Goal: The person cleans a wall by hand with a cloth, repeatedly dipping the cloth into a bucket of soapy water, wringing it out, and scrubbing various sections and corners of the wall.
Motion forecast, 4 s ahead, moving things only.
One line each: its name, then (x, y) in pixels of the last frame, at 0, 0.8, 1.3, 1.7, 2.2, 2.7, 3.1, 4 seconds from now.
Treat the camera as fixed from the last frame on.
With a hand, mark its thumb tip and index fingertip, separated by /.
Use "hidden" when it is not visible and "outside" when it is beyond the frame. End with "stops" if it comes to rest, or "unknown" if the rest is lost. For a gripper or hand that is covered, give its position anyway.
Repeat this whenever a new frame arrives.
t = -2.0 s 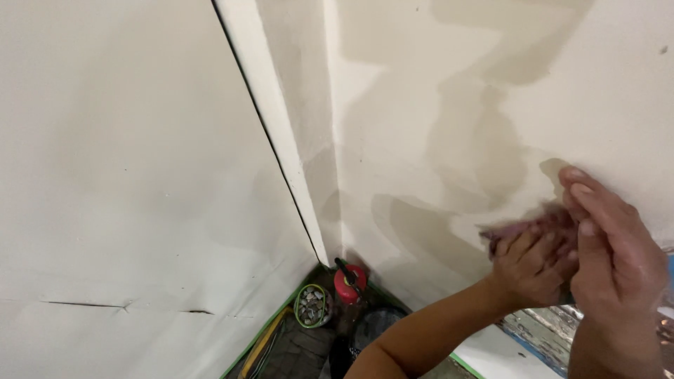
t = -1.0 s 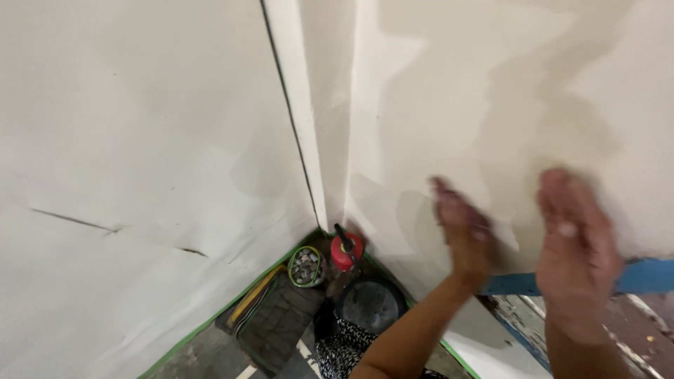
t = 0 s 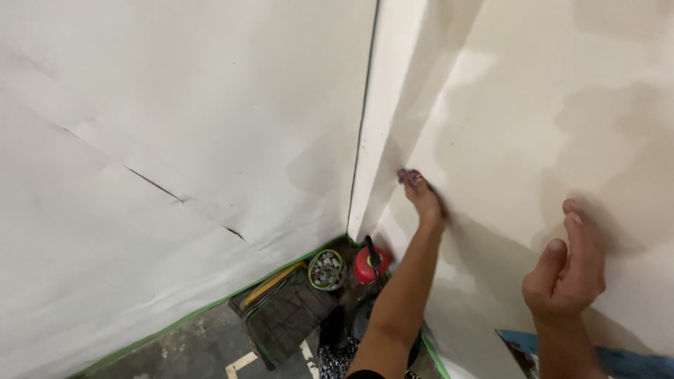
purple cleaning cloth: (411, 178) (384, 118) (369, 132) (361, 166) (412, 92) (408, 145) (400, 174) (406, 172)
left hand: (422, 174)/(413, 162) (412, 123)/(409, 116) (378, 145)/(362, 125) (364, 162)/(361, 153) (350, 106)/(353, 91) (372, 112)/(373, 112) (370, 107)/(372, 106) (374, 108)/(372, 105)
right hand: (561, 237)/(571, 210) (487, 178)/(473, 170) (474, 172)/(461, 163) (406, 163)/(396, 149) (412, 109)/(418, 90) (366, 175)/(385, 158) (386, 177)/(387, 165) (400, 187)/(398, 167)

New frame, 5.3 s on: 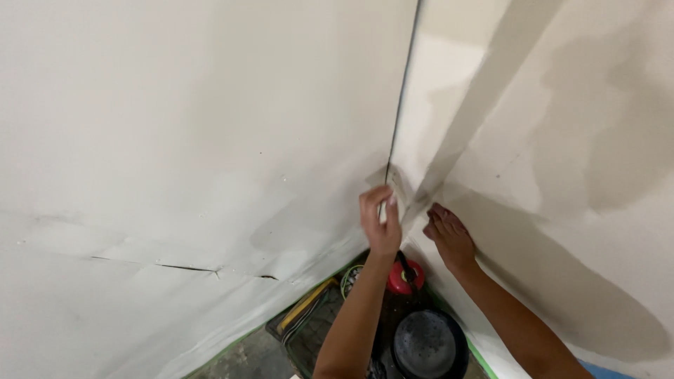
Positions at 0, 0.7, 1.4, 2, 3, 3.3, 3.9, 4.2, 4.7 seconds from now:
purple cleaning cloth: (437, 215) (421, 205) (416, 207) (416, 210) (454, 220) (423, 234) (425, 226) (427, 227) (429, 214)
left hand: (391, 197)/(390, 192) (419, 206)/(411, 193) (414, 209)/(411, 204) (402, 202)/(408, 191) (461, 230)/(449, 219) (433, 232)/(427, 226) (439, 230)/(428, 219) (438, 234)/(428, 221) (430, 219)/(431, 211)
right hand: (437, 227)/(430, 212) (439, 206)/(445, 183) (432, 203)/(440, 198) (462, 228)/(454, 220) (472, 261)/(466, 262) (464, 260)/(463, 261) (457, 259)/(449, 258) (457, 266)/(452, 264) (466, 248)/(457, 249)

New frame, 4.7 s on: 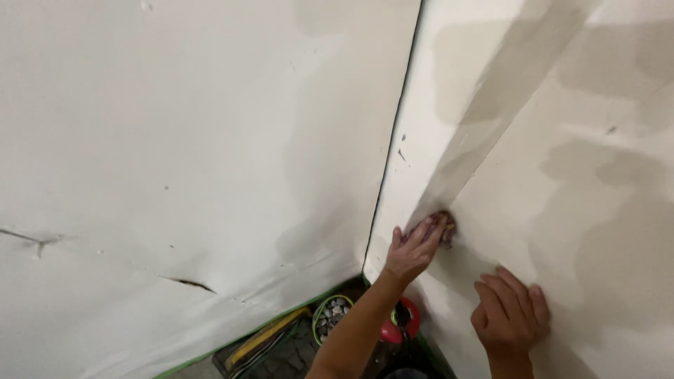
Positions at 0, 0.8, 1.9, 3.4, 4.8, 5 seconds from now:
purple cleaning cloth: (436, 228) (493, 244) outside (600, 114) (410, 229) (444, 184)
left hand: (436, 235)/(439, 224) (514, 265)/(522, 265) outside (603, 141)/(639, 115) (416, 226)/(411, 211) (446, 199)/(446, 181)
right hand: (496, 284)/(479, 284) (514, 314)/(505, 314) outside outside (530, 241)/(530, 225) (523, 242)/(525, 227)

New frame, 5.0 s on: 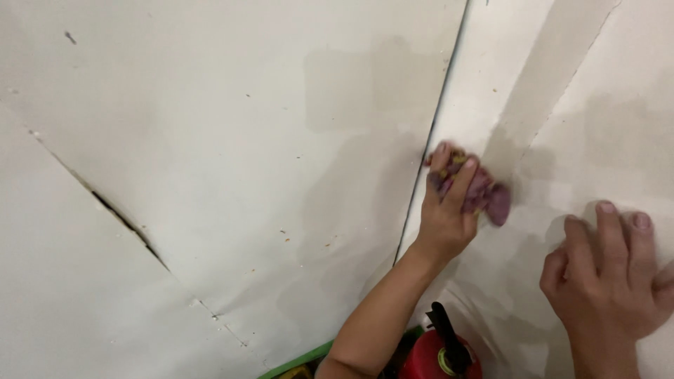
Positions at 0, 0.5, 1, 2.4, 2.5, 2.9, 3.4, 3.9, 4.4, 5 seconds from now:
purple cleaning cloth: (470, 182) (491, 194) (465, 246) (417, 234) (418, 251) (417, 243) (416, 268) (411, 268) (410, 259) (403, 252)
left hand: (473, 202)/(473, 175) (489, 210)/(519, 189) (458, 271)/(460, 263) (417, 251)/(412, 226) (415, 257)/(411, 235) (418, 258)/(413, 239) (415, 259)/(406, 254) (407, 252)/(404, 252) (406, 249)/(397, 239) (398, 243)/(395, 240)
right hand: (579, 246)/(577, 227) (578, 246)/(578, 226) (584, 248)/(575, 230) (451, 219)/(453, 198) (454, 217)/(455, 196) (457, 224)/(464, 205) stops

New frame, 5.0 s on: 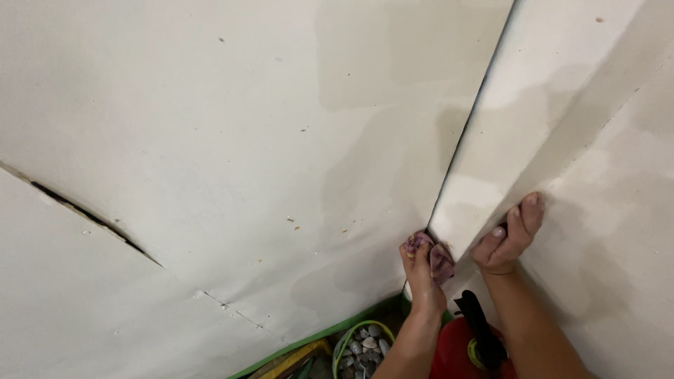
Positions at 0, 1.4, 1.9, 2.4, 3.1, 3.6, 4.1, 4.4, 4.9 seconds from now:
purple cleaning cloth: (432, 254) (536, 217) (672, 278) (607, 304) (541, 278) (590, 289) outside outside outside
left hand: (427, 243)/(423, 239) (552, 225)/(570, 216) outside (640, 338)/(619, 286) (569, 289)/(542, 252) (631, 318)/(611, 275) outside outside/(635, 364) (525, 330)/(536, 324)
right hand: (500, 228)/(513, 205) (569, 333)/(564, 342) outside outside outside outside outside outside outside

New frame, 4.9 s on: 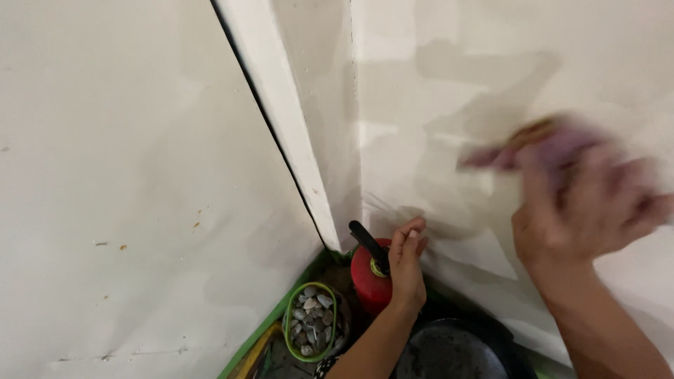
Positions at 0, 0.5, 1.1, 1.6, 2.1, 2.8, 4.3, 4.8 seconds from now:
purple cleaning cloth: (558, 153) (432, 247) (397, 205) (385, 208) (320, 219) (340, 229) (428, 238) (462, 281)
left hand: (412, 232)/(420, 223) (381, 233)/(392, 224) (331, 219)/(345, 210) (357, 225)/(365, 223) (330, 225)/(321, 205) (348, 232)/(344, 224) (418, 267)/(429, 247) (456, 268)/(456, 264)
right hand: (502, 199)/(521, 173) (441, 275)/(427, 249) (409, 235)/(389, 201) (394, 230)/(382, 213) (352, 199)/(360, 189) (348, 190)/(365, 189) (430, 258)/(424, 231) (463, 299)/(451, 278)

